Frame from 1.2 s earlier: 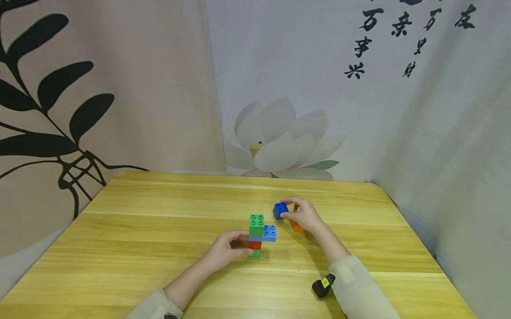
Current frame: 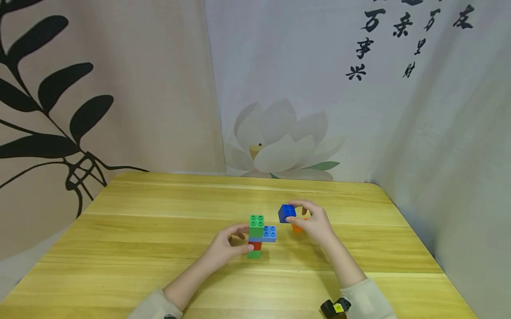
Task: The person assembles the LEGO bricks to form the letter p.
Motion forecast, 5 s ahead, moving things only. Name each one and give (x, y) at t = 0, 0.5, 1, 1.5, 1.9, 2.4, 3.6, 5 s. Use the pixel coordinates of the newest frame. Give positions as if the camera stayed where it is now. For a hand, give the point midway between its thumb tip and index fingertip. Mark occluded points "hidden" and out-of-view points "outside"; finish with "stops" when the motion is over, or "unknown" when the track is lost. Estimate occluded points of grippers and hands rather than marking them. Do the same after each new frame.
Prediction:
dark blue square LEGO brick: (287, 214) (288, 217) (291, 225) (287, 228) (285, 230) stops
green, red and light blue LEGO stack: (257, 237) (259, 237) (264, 242) (262, 243) (261, 243) (265, 246) stops
right hand: (283, 210) (286, 214) (288, 222) (283, 226) (280, 228) (282, 231) (278, 232) (299, 225)

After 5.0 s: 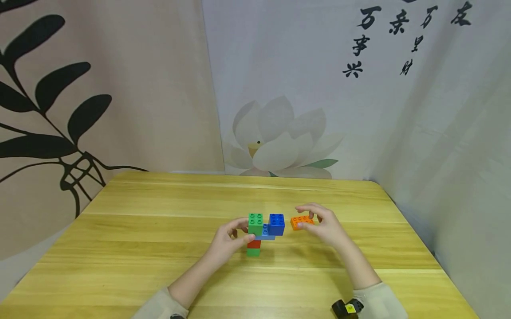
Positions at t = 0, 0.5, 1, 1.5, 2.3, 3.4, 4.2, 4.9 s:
orange rectangular LEGO brick: (302, 222) (302, 222) (302, 222) (303, 222) (304, 221) (301, 208) (289, 201) (271, 209)
right hand: (291, 217) (298, 216) (299, 218) (299, 220) (302, 220) (298, 209) (287, 203) (270, 209)

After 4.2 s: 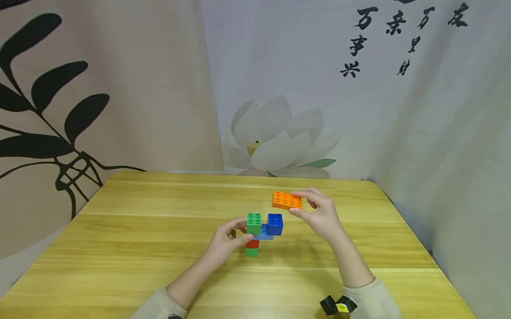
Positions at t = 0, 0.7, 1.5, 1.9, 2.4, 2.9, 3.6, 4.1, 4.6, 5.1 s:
orange rectangular LEGO brick: (287, 200) (269, 209) (262, 213) stops
right hand: (285, 202) (268, 209) (260, 214) (259, 214) (259, 215) (258, 216) (259, 217) (261, 217) (269, 221) (271, 221)

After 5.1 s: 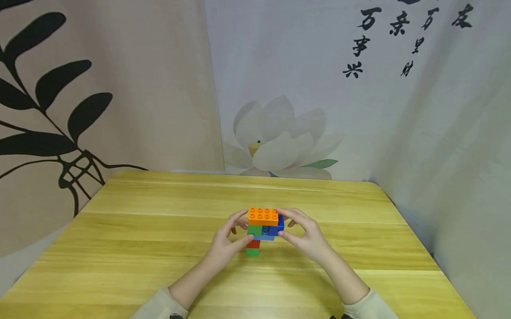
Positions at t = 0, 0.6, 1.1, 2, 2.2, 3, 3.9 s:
dark blue square LEGO brick: (278, 227) (277, 225) (277, 217) (275, 212) (276, 213) (275, 218) (274, 222)
orange rectangular LEGO brick: (263, 216) (264, 211) (265, 204) (265, 200) (264, 203) (265, 208) (265, 212)
left hand: (247, 223) (247, 219) (250, 213) (250, 209) (251, 209) (252, 214) (251, 215)
right hand: (273, 221) (274, 218) (274, 208) (272, 204) (272, 205) (271, 210) (270, 213)

